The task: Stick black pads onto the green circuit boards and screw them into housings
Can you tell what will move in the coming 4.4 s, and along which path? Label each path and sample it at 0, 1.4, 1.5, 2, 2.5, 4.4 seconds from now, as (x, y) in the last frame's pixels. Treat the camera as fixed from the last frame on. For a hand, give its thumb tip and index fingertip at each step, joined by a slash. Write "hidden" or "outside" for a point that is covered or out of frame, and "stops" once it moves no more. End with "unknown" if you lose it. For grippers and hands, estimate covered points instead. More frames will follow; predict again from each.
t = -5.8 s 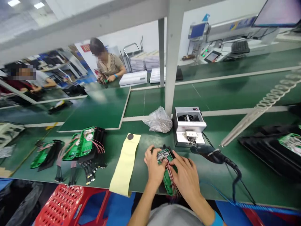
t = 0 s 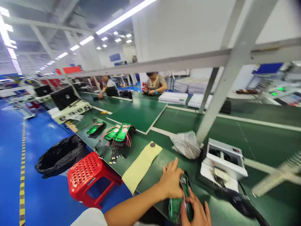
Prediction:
green circuit board in black housing with wires: (181, 198) (179, 195) (179, 193) (178, 191) (178, 194) (147, 108)
left hand: (183, 195)/(183, 173) (179, 191)/(179, 171) (177, 192)/(176, 165) (171, 181)/(170, 170) (175, 182)/(170, 167) (148, 104)/(147, 107)
right hand: (182, 200)/(183, 197) (180, 200)/(183, 197) (185, 199)/(188, 195) (184, 202)/(187, 185) (187, 196)/(193, 185) unknown

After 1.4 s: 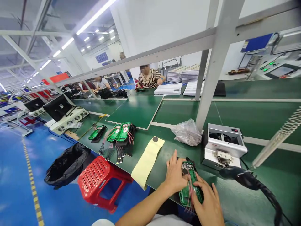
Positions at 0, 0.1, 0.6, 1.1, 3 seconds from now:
green circuit board in black housing with wires: (189, 183) (188, 182) (187, 180) (188, 183) (146, 105)
left hand: (188, 180)/(186, 161) (186, 181)/(182, 156) (180, 172)/(177, 161) (184, 172)/(177, 159) (146, 101)/(145, 104)
right hand: (190, 188)/(193, 185) (196, 187)/(198, 183) (195, 190)/(196, 173) (196, 184)/(201, 172) unknown

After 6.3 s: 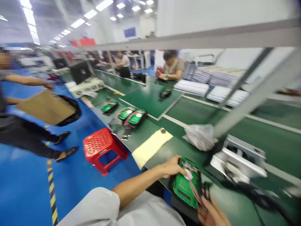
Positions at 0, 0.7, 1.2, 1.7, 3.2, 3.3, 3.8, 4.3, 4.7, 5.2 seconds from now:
green circuit board in black housing with wires: (187, 182) (187, 178) stops
yellow backing paper strip: (151, 147) (151, 147) (151, 147) (151, 147) (159, 179) (158, 181) (151, 112) (164, 118) (160, 120) (160, 120)
round black pad: (163, 131) (163, 131) (163, 131) (163, 131) hidden hidden (216, 184) (189, 191) (188, 185) (194, 181)
left hand: (192, 177)/(188, 164) (187, 168)/(185, 151) (186, 165)/(188, 155) (185, 166)/(187, 156) (173, 180)/(165, 176) (173, 180)/(167, 178) (155, 97)/(153, 92) (159, 133)/(159, 130) (178, 171)/(190, 166) (183, 172)/(192, 173)

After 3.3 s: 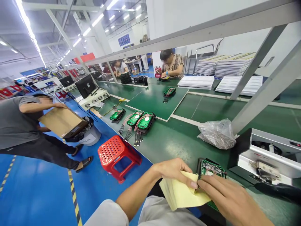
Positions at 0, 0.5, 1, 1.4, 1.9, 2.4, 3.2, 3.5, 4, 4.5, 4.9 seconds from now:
yellow backing paper strip: (183, 191) (159, 116) (172, 119) (166, 122) stops
round black pad: hidden (252, 191) (218, 198) (216, 191) (222, 186) (224, 190) (212, 181) stops
left hand: (200, 189)/(191, 186) (166, 101)/(162, 97) (172, 136)/(172, 132) (201, 177)/(214, 170) (207, 177)/(218, 178) (213, 176)/(212, 177) (216, 177)/(216, 164) (217, 181)/(216, 164) (212, 182)/(216, 163) stops
right hand: (209, 189)/(198, 184) (267, 202)/(272, 206) (240, 206)/(240, 220) (236, 199)/(231, 201) (245, 193)/(241, 202) (242, 194)/(242, 205) (222, 180)/(221, 185) (221, 181)/(220, 186) (221, 182)/(220, 188) (220, 182)/(218, 187) (219, 181)/(218, 186)

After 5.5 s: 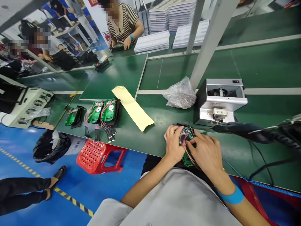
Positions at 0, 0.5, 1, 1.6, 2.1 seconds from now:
left hand: (186, 141)/(186, 127) (187, 139)/(184, 126) (189, 135)/(184, 127) (184, 133)/(182, 128) (186, 138)/(185, 128)
right hand: (190, 141)/(193, 145) (191, 140)/(196, 142) (197, 149)/(190, 144) (196, 150)/(190, 143) (198, 152)/(191, 142)

